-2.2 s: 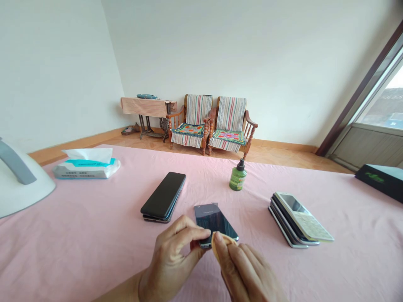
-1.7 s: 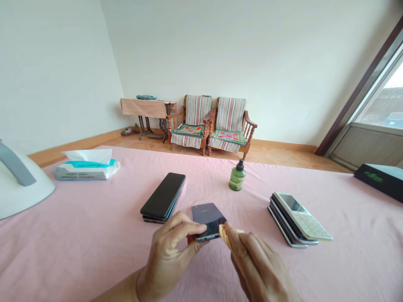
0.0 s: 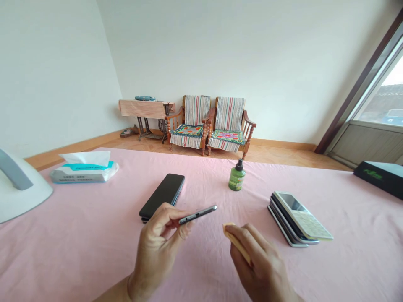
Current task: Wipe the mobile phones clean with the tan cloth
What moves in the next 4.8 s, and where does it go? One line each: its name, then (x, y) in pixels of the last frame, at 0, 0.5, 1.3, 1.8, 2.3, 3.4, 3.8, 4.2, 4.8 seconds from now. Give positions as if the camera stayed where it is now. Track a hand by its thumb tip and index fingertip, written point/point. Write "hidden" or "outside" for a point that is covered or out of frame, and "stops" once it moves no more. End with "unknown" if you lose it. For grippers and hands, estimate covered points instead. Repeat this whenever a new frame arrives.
teal-backed smartphone: (196, 216) (215, 225) (215, 234) (215, 237) (215, 238) (218, 228) stops
tan cloth: (236, 242) (247, 239) (224, 249) (225, 242) (228, 240) (223, 223) (224, 206) (226, 204) (223, 215)
left hand: (192, 220)/(194, 219) (197, 239)/(205, 234) (205, 259)/(209, 225) (205, 266)/(209, 227) (206, 267)/(212, 228) (207, 252)/(211, 260) (208, 258)/(215, 260) (208, 258)/(215, 259) (207, 261)/(215, 262)
right hand: (236, 240)/(225, 230) (245, 220)/(239, 217) (222, 251)/(216, 258) (223, 243)/(219, 257) (228, 241)/(219, 247) (225, 222)/(219, 231) (224, 207)/(218, 211) (225, 205)/(219, 209) (224, 210)/(218, 214)

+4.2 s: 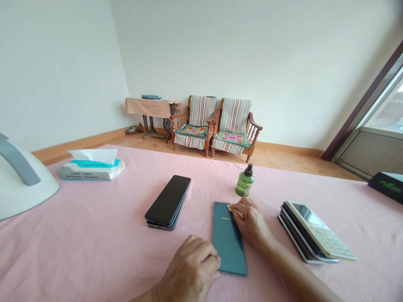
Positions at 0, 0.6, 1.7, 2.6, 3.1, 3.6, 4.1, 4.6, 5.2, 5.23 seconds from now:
tan cloth: (234, 211) (231, 223) (220, 210) (221, 223) (227, 255) (228, 258) (226, 263) (229, 250) (220, 210) (220, 210)
left hand: (216, 269)/(225, 271) (216, 273)/(225, 275) (217, 269)/(223, 273) (217, 267)/(225, 271) (216, 268)/(221, 277) (214, 267)/(219, 280) (208, 270)/(223, 257) (209, 271)/(223, 255) (211, 275)/(219, 270) (211, 275)/(219, 270)
right hand: (233, 212)/(227, 215) (232, 218)/(226, 221) (229, 216)/(215, 210) (227, 241)/(211, 231) (234, 262)/(222, 268) (239, 264)/(226, 272) (234, 268)/(225, 280) (235, 254)/(225, 264) (224, 210)/(219, 218) (224, 210)/(219, 218)

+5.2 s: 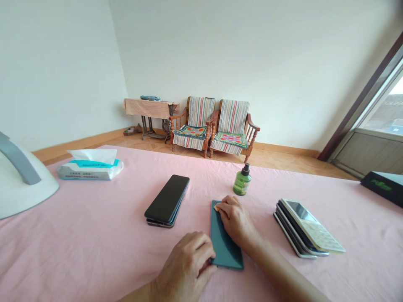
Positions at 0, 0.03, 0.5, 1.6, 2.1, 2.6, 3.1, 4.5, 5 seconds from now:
tan cloth: (218, 208) (218, 208) (219, 208) (217, 205) (215, 204) (215, 204) (214, 203) (213, 254) (226, 212)
left hand: (209, 269)/(216, 264) (209, 269)/(216, 264) (210, 269)/(215, 265) (209, 267)/(216, 265) (208, 266)/(215, 264) (208, 267)/(215, 267) (208, 267)/(215, 267) (207, 265)/(215, 255) (211, 269)/(219, 260)
right hand: (221, 208)/(216, 216) (221, 208)/(216, 216) (222, 204)/(217, 211) (222, 202)/(216, 209) (220, 203)/(212, 209) (219, 202)/(212, 207) (218, 203)/(210, 210) (221, 257)/(210, 266) (229, 211)/(223, 219)

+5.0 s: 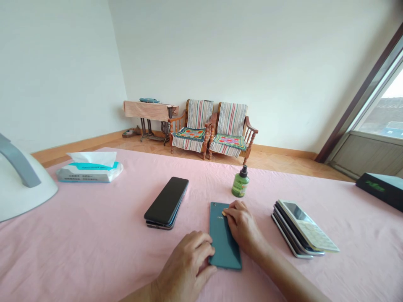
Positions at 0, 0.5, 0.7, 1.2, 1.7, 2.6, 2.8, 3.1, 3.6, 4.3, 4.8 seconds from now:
tan cloth: (225, 214) (210, 206) (221, 204) (224, 253) (217, 206) (217, 207) (218, 207) (218, 208) (217, 220) (243, 264) (247, 266)
left hand: (210, 270)/(218, 261) (209, 270)/(218, 260) (209, 270)/(217, 262) (208, 267)/(217, 264) (210, 271)/(218, 262) (210, 271)/(217, 262) (211, 272)/(217, 262) (212, 271)/(217, 262) (211, 271)/(218, 260) (211, 268)/(222, 256) (212, 265)/(221, 249)
right hand: (228, 213)/(222, 221) (216, 205)/(208, 211) (224, 203)/(216, 208) (233, 260)/(218, 261) (221, 206)/(214, 213) (222, 204)/(216, 212) (222, 205)/(217, 213) (222, 206)/(216, 213) (222, 219)/(213, 224) (230, 248)/(226, 253) (234, 240)/(227, 242)

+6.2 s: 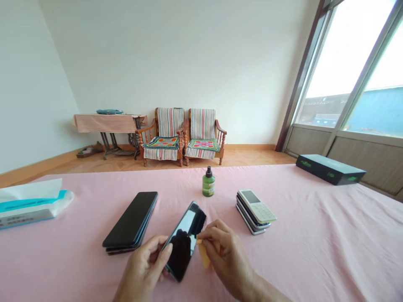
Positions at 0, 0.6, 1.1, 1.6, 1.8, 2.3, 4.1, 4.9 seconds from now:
teal-backed smartphone: (184, 240) (195, 243) (232, 224) stops
tan cloth: (204, 253) (220, 267) (244, 273) (242, 273) (241, 274) (226, 281) (216, 255) (217, 254)
black smartphone: (132, 218) (132, 218) (132, 218) (132, 218) (132, 218) (138, 215) (180, 253) (203, 248)
left hand: (177, 244)/(176, 250) (190, 254)/(184, 260) (234, 235)/(226, 237) (242, 258)/(232, 230) (219, 256)/(221, 230) (145, 218)/(140, 201) (178, 274)/(177, 226) (181, 294)/(195, 246)
right hand: (205, 240)/(196, 245) (220, 250)/(211, 256) (245, 255)/(236, 255) (242, 257)/(234, 260) (241, 259)/(234, 260) (219, 266)/(214, 273) (218, 246)/(208, 249) (215, 247)/(208, 249)

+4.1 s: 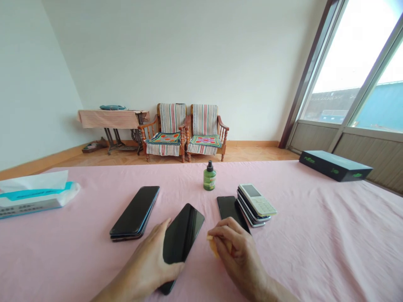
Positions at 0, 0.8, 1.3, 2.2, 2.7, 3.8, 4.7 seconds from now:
tan cloth: (214, 245) (215, 244) (224, 236) (203, 222) (202, 208) (195, 205) (190, 206)
black smartphone: (180, 243) (201, 239) (199, 235) stops
left hand: (177, 263)/(177, 218) (180, 281)/(194, 237) (187, 277)/(196, 258) (192, 275)/(195, 264) (190, 279)/(196, 264) stops
right hand: (217, 237)/(207, 240) (214, 238)/(207, 240) (224, 229)/(219, 230) (209, 221)/(201, 229) (204, 209)/(198, 217) (203, 210)/(194, 214) (196, 211)/(188, 212)

